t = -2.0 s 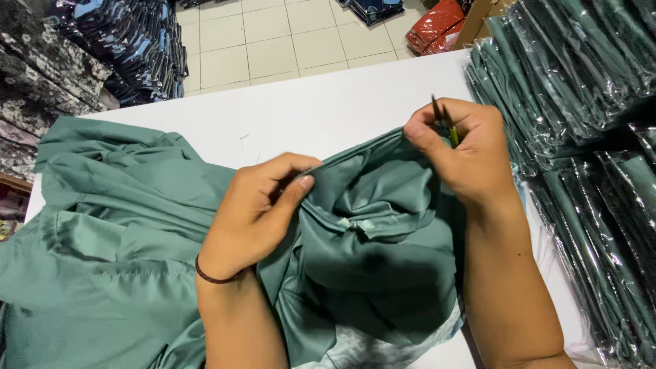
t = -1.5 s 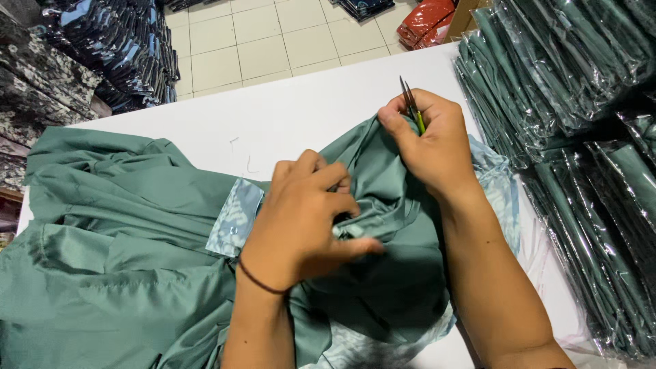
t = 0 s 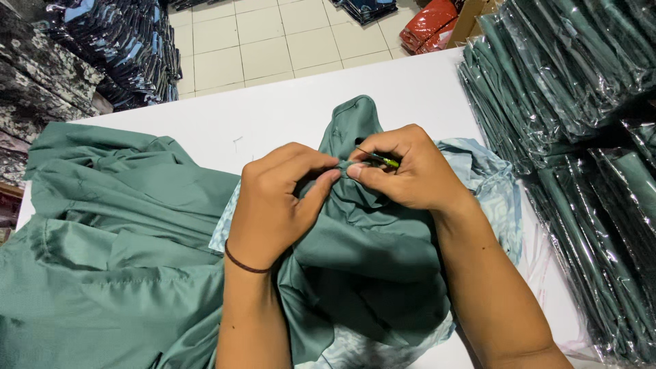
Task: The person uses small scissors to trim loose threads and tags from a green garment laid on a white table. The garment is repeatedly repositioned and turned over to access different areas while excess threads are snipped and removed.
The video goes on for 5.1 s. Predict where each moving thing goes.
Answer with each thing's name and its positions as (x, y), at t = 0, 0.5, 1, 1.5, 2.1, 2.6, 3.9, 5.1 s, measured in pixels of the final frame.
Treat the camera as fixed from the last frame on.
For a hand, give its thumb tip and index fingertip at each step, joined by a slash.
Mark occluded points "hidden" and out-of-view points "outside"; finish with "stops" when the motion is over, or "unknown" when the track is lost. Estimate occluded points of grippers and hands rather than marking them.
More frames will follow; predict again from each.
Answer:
small black and lime thread scissors: (379, 159) (374, 160) (385, 160) (390, 145) (371, 166) (371, 167) (370, 170) (416, 145)
left hand: (338, 170)/(336, 164) (325, 155)/(325, 159) (347, 178)/(338, 166) (339, 164)/(340, 166) (349, 172)/(349, 170) (351, 177)/(351, 175) (347, 178)/(347, 175) (342, 183)/(333, 170)
right hand: (348, 170)/(351, 172) (349, 168)/(359, 170) (362, 167)/(362, 168) (358, 158)/(361, 117) (353, 168)/(354, 157) (353, 166)/(355, 164) (353, 173)/(352, 162) (370, 171)/(392, 142)

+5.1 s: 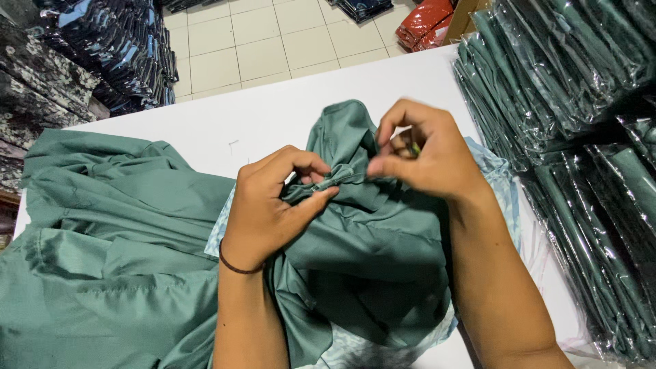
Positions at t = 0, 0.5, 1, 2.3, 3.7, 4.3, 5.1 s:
green garment: (338, 241) (353, 256) (352, 261) (387, 205) (348, 260) (347, 268) (337, 251)
small black and lime thread scissors: (410, 147) (449, 136) (451, 146) (476, 95) (395, 169) (389, 201) (390, 171)
left hand: (336, 186)/(326, 174) (354, 231)/(342, 207) (392, 247)/(324, 153) (410, 224)/(357, 257) (321, 181)/(321, 173) (347, 189)/(346, 182) (333, 169)/(347, 173)
right hand: (364, 173)/(386, 143) (407, 143)/(421, 143) (446, 165)/(427, 129) (465, 112)/(466, 83) (376, 181)/(361, 160) (364, 217)/(365, 207) (354, 208)/(366, 158)

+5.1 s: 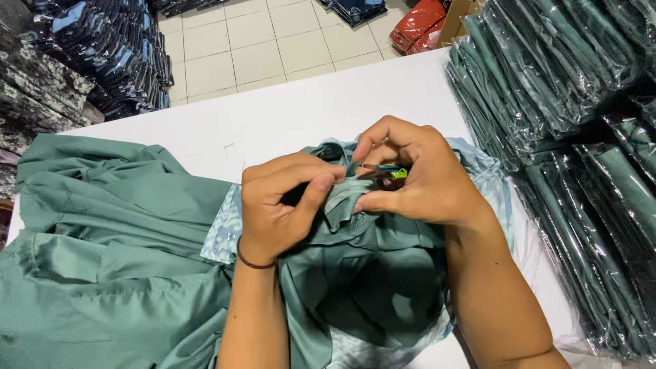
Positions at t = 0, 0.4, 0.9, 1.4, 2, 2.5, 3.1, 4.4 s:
green garment: (333, 251) (332, 252) (330, 252) (339, 250) (336, 251) (329, 251) (330, 252) (363, 258)
small black and lime thread scissors: (384, 172) (379, 178) (373, 183) (379, 180) (384, 168) (389, 181) (405, 205) (525, 121)
left hand: (328, 171)/(342, 174) (344, 198)/(350, 192) (332, 175)/(334, 175) (332, 178)/(332, 175) (328, 166)/(330, 167) (257, 143)/(284, 163) (300, 192)/(281, 171) (369, 214)/(368, 209)
right hand: (349, 209)/(360, 159) (349, 202)/(357, 163) (356, 234)/(355, 163) (362, 189)/(356, 178) (361, 175)/(358, 165) (368, 212)/(353, 182) (398, 251)/(381, 214) (480, 159)/(489, 140)

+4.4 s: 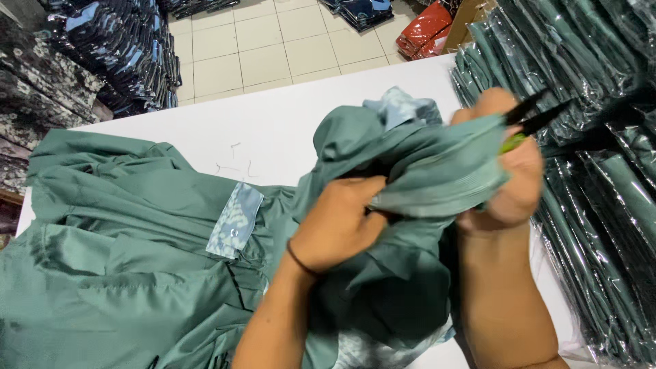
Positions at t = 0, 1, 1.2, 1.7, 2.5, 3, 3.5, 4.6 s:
green garment: (364, 256) (335, 249) (331, 249) (331, 250) (331, 250) (351, 246) (327, 250) (338, 243)
small black and lime thread scissors: (525, 125) (380, 183) (387, 162) (374, 185) (420, 125) (623, 102) (375, 242) (432, 149)
left hand: (371, 215)/(370, 210) (312, 196)/(336, 166) (322, 206)/(320, 142) (339, 194)/(349, 192) (323, 235)/(313, 201) (348, 264)/(325, 239) (319, 179)/(316, 175) (285, 194)/(295, 179)
right hand: (480, 161)/(490, 143) (349, 189)/(341, 158) (349, 188)/(372, 174) (343, 204)/(343, 181) (399, 121)/(394, 131) (595, 81)/(608, 61) (357, 262)/(363, 272) (393, 155)/(398, 169)

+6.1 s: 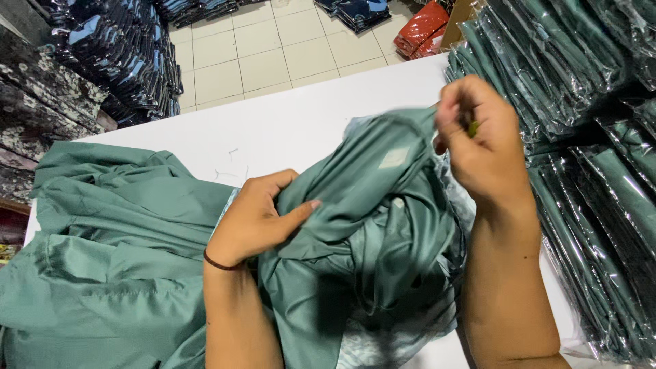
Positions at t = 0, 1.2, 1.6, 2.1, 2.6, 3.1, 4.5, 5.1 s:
green garment: (333, 246) (337, 244) (324, 271) (325, 291) (304, 302) (288, 278) (343, 263) (319, 273)
small black and lime thread scissors: (470, 126) (446, 130) (363, 192) (472, 39) (440, 202) (404, 229) outside (459, 151)
left hand: (317, 202)/(299, 209) (328, 178)/(322, 147) (331, 189)/(320, 178) (339, 239)/(290, 226) (290, 138)/(271, 193) (255, 155)/(259, 159) (324, 169)/(320, 106) (256, 161)/(264, 213)
right hand: (435, 109)/(444, 118) (428, 133)/(413, 120) (320, 250)/(320, 150) (377, 55)/(389, 90) (339, 235)/(339, 221) (355, 236)/(346, 251) outside (400, 125)/(407, 134)

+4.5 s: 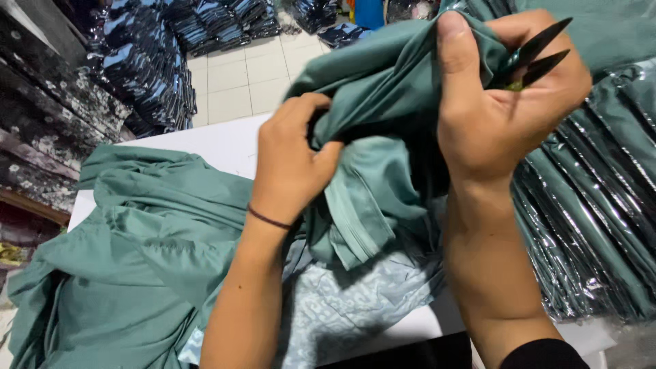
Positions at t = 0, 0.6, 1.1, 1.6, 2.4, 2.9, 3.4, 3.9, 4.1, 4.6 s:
green garment: (343, 195) (327, 214) (314, 224) (315, 225) (315, 227) (320, 225) (311, 222) (309, 227) (308, 223) (324, 221)
small black and lime thread scissors: (527, 66) (416, 135) (384, 200) (412, 221) (329, 186) (442, 139) (448, 142) (382, 193) (387, 184) (373, 195)
left hand: (332, 146)/(331, 105) (289, 139)/(294, 169) (264, 164)/(278, 167) (270, 165)/(280, 166) (297, 179)/(275, 162) (310, 205)/(311, 200) (264, 170)/(283, 162) (257, 179)/(271, 186) (271, 177)/(275, 188) (339, 214)/(344, 185)
right hand: (453, 11)/(471, 51) (379, 119)/(384, 125) (351, 201)/(345, 199) (366, 239)/(366, 245) (328, 201)/(330, 182) (410, 135)/(409, 137) (431, 148)/(417, 128) (347, 201)/(356, 200) (352, 187)/(361, 187) (344, 203)/(348, 203)

